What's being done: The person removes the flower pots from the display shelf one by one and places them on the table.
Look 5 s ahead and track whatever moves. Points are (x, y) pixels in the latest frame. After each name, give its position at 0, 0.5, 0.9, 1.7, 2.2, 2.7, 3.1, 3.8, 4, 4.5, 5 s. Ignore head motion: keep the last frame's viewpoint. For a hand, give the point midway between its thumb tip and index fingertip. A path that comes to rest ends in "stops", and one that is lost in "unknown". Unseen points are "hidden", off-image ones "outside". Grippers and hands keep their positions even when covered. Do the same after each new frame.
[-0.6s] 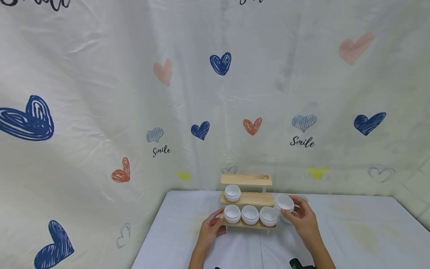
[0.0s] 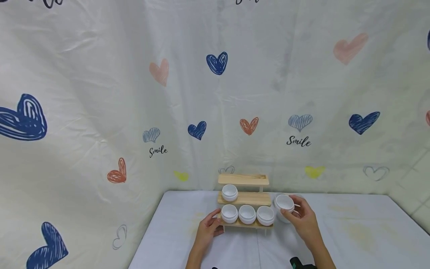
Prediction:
small white ceramic flower pot: (284, 204) (287, 205) (290, 205) (296, 207) (301, 209) (304, 211) (305, 213) stops
right hand: (291, 202) (294, 203) (297, 204) (303, 206) (309, 208) (313, 210) (314, 212) stops

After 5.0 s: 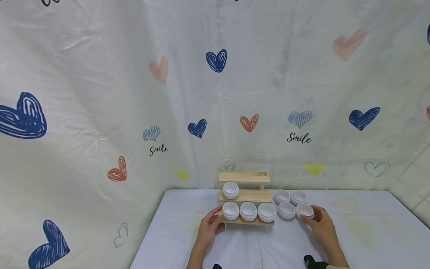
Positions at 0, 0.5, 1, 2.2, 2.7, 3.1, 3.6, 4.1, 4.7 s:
right hand: (314, 211) (314, 211) (314, 210) (314, 211) (318, 208) (319, 201) (307, 197) (294, 195) (262, 200)

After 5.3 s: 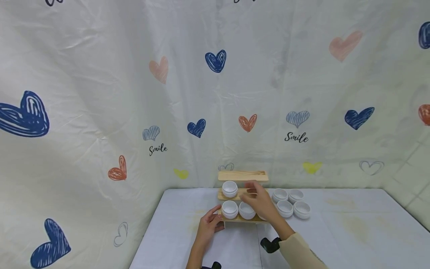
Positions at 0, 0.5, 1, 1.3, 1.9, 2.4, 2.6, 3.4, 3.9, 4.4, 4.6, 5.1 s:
right hand: (248, 190) (241, 188) stops

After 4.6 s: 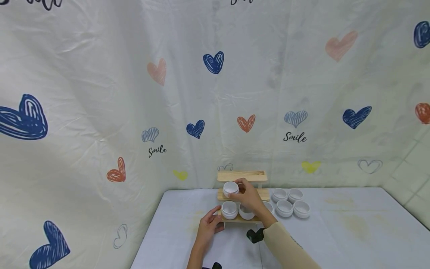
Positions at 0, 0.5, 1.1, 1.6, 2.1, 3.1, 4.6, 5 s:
small white ceramic flower pot: (231, 189) (233, 188) (235, 189) (239, 189) (246, 195) (262, 205) (284, 209) (294, 208)
right hand: (237, 190) (238, 188) (241, 187) (246, 189) (250, 194) (266, 205) (291, 209) (299, 208)

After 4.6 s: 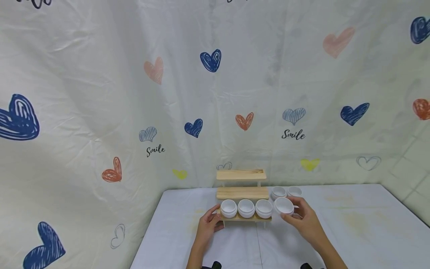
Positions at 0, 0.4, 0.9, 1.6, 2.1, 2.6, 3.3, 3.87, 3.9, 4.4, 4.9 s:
small white ceramic flower pot: (284, 207) (293, 206) (293, 211) (291, 215) (290, 218) stops
right hand: (290, 207) (299, 206) (299, 210) (298, 215) (296, 218) stops

